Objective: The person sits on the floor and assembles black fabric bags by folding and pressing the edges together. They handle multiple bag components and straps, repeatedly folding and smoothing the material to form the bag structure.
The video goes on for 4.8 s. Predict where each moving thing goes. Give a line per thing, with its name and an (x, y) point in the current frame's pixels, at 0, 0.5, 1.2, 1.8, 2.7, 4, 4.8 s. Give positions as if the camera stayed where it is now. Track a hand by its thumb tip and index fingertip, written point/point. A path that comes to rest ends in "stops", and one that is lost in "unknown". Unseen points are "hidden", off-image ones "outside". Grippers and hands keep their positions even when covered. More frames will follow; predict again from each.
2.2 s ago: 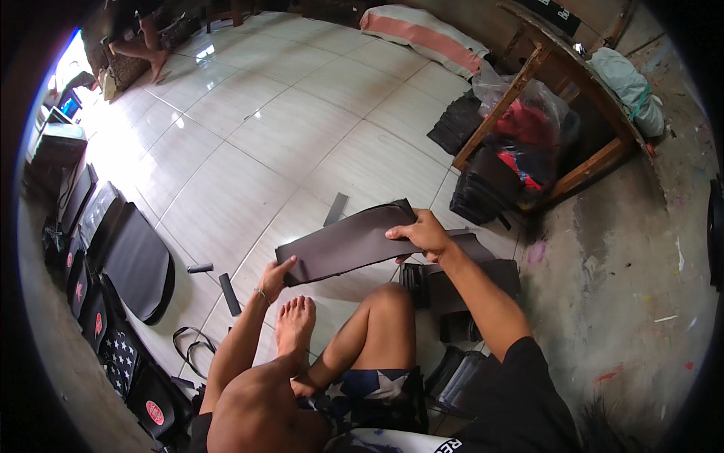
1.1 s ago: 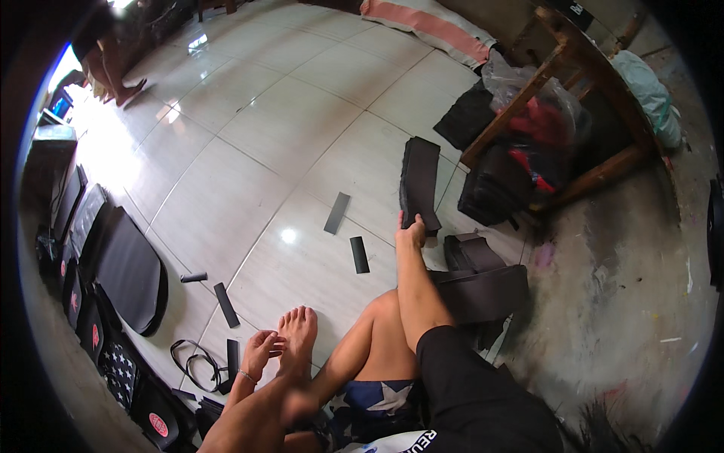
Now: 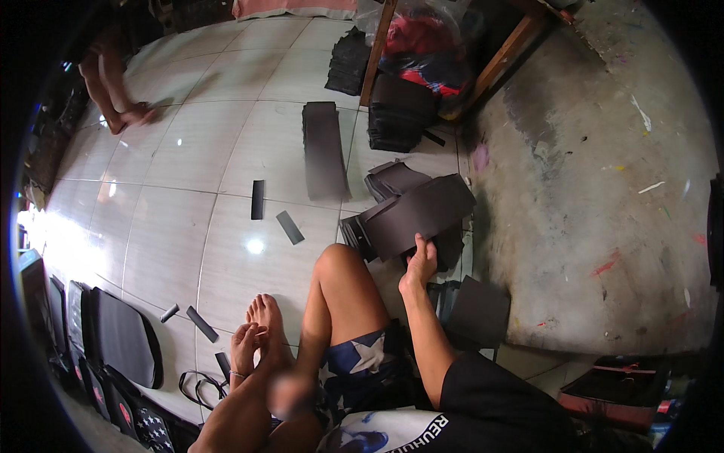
stack of dark rectangular fabric strips: (419, 215) (419, 215) (423, 210) (450, 128) (224, 302) (227, 302) (226, 296)
left hand: (252, 324)/(257, 324) (254, 325)/(260, 324) (254, 324)/(259, 323) (245, 311)/(251, 310) (217, 328)/(234, 331) (220, 338)/(208, 332) (220, 346)/(209, 332)
right hand: (418, 235)/(423, 234) (419, 221)/(424, 224) (431, 205)/(427, 210) (470, 113)/(462, 112) (238, 319)/(242, 316) (251, 249)/(237, 251) (261, 252)/(249, 243)

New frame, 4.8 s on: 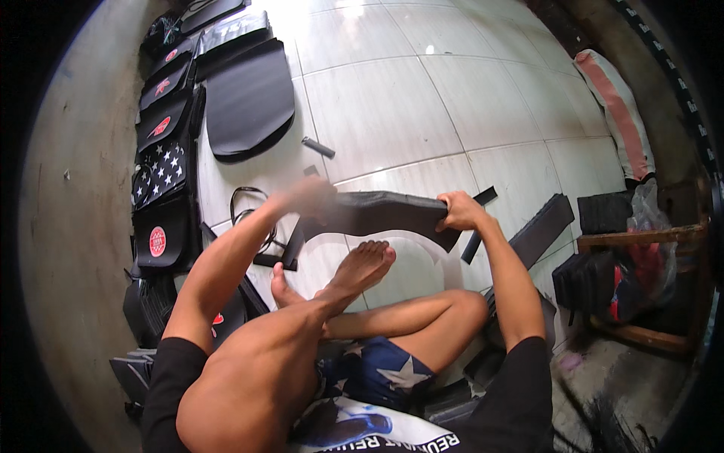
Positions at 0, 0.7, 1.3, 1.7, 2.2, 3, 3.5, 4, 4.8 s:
stack of dark rectangular fabric strips: (382, 214) (386, 237) (377, 237) (381, 234) (383, 231) (374, 237) (377, 236) (381, 235) (387, 237)
left hand: (319, 224)/(325, 204) (322, 232)/(326, 221) (327, 227)/(303, 229) (329, 220)/(306, 223) (312, 229)/(311, 234) (321, 226)/(313, 223) (322, 228)/(315, 225) (323, 220)/(312, 226) (320, 216)/(338, 224)
right hand: (441, 230)/(440, 211) (435, 231)/(441, 217) (429, 228)/(452, 223) (436, 229)/(457, 229) (440, 227)/(447, 222) (421, 256)/(433, 201) (433, 258)/(414, 208) (432, 260)/(421, 207) (433, 229)/(452, 231)

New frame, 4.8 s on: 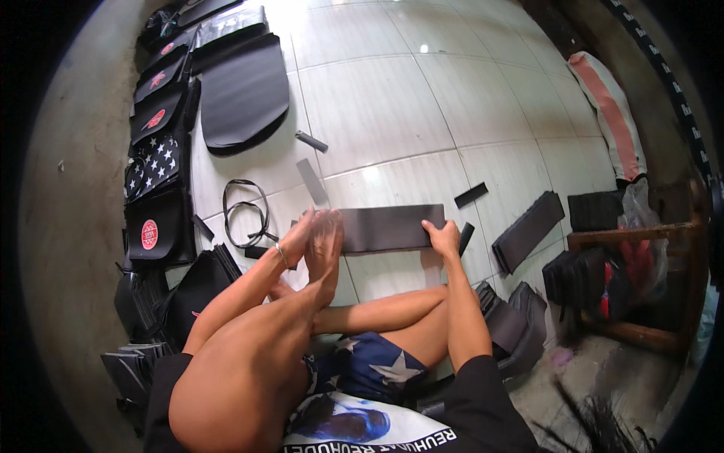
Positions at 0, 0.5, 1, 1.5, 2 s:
stack of dark rectangular fabric strips: (378, 229) (372, 224) (372, 225) (368, 219) (317, 234)
left hand: (312, 206)/(329, 215) (292, 200)/(312, 217) (294, 203)/(305, 213) (311, 210)/(318, 209) (262, 228)/(279, 240)
right hand: (423, 222)/(443, 224) (421, 216)/(439, 220) (422, 219)/(437, 222) (396, 204)/(407, 204) (257, 268)/(266, 260)

